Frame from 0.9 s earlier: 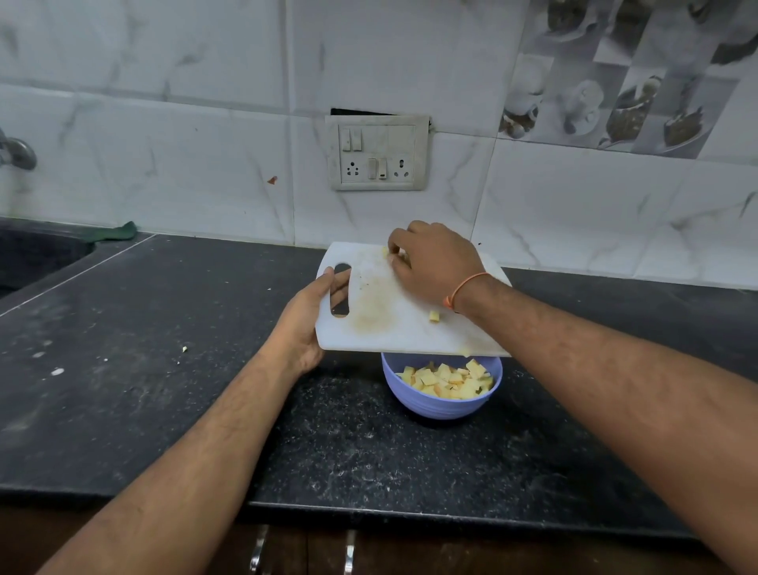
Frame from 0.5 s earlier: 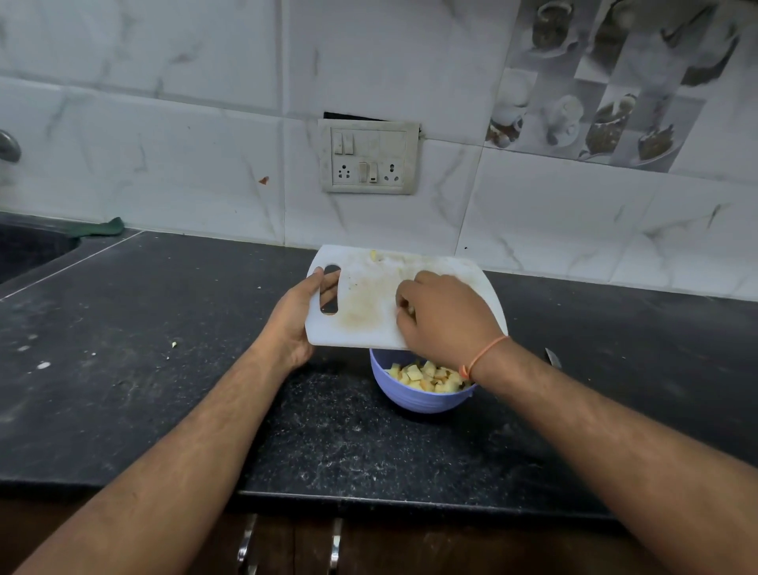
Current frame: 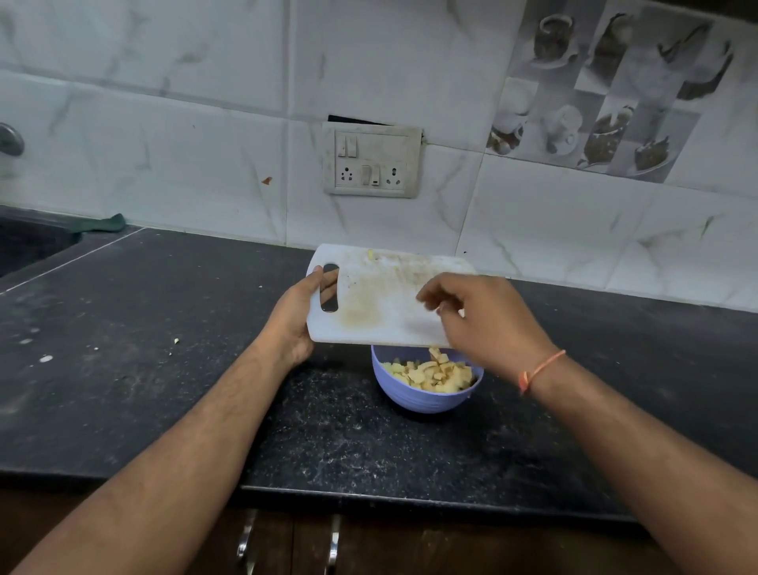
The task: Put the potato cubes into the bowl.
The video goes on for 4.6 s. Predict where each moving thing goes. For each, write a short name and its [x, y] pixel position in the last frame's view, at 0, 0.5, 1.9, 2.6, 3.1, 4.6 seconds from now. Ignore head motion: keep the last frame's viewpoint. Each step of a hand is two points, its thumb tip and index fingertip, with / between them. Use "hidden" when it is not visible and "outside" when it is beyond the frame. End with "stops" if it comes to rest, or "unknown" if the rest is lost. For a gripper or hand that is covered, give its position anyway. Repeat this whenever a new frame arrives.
white plastic cutting board: [400, 298] [400, 296] [397, 287] [392, 285] [369, 276] [396, 332]
blue plastic bowl: [426, 377] [426, 377] [426, 377] [426, 377] [426, 377] [434, 317]
diced potato cubes: [431, 375] [431, 375] [431, 375] [431, 375] [431, 375] [426, 324]
left hand: [321, 269]/[348, 277] [323, 270]/[348, 277] [324, 260]/[345, 264] [312, 259]/[340, 262] [284, 263]/[312, 263] [328, 300]/[352, 308]
right hand: [453, 302]/[421, 297] [443, 343]/[412, 339] [398, 314]/[393, 318] [397, 281]/[400, 290] [470, 359]/[478, 361] [472, 303]/[462, 314]

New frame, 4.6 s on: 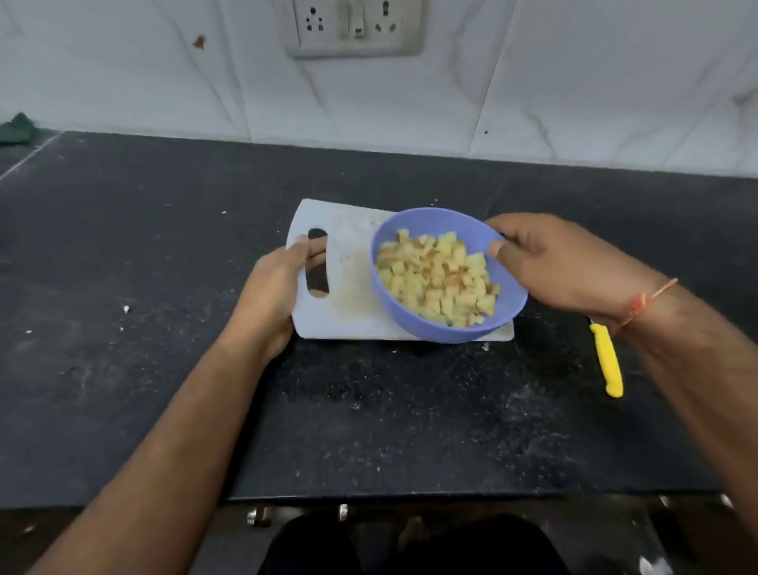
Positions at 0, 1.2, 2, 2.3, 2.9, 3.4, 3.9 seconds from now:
white plastic cutting board: [397, 275] [413, 301] stops
blue plastic bowl: [447, 275] [445, 280] [433, 269] [433, 270] [412, 258] [404, 267] [404, 267]
yellow-handled knife: [599, 334] [599, 334] [596, 316] [573, 306] [499, 253] [502, 268] [502, 268]
diced potato cubes: [436, 279] [438, 292] [424, 273] [425, 271] [407, 251] [376, 263] [385, 263]
left hand: [305, 240]/[338, 246] [365, 308]/[359, 272] [361, 254]/[348, 237] [373, 269]/[372, 299] [342, 222]/[348, 228] [350, 242]/[354, 229] [355, 245]/[352, 227]
right hand: [498, 238]/[484, 250] [501, 278]/[484, 263] [578, 335]/[605, 340] [564, 323]/[573, 322] [508, 261]/[510, 244] [386, 266]/[376, 246] [399, 274]/[386, 259]

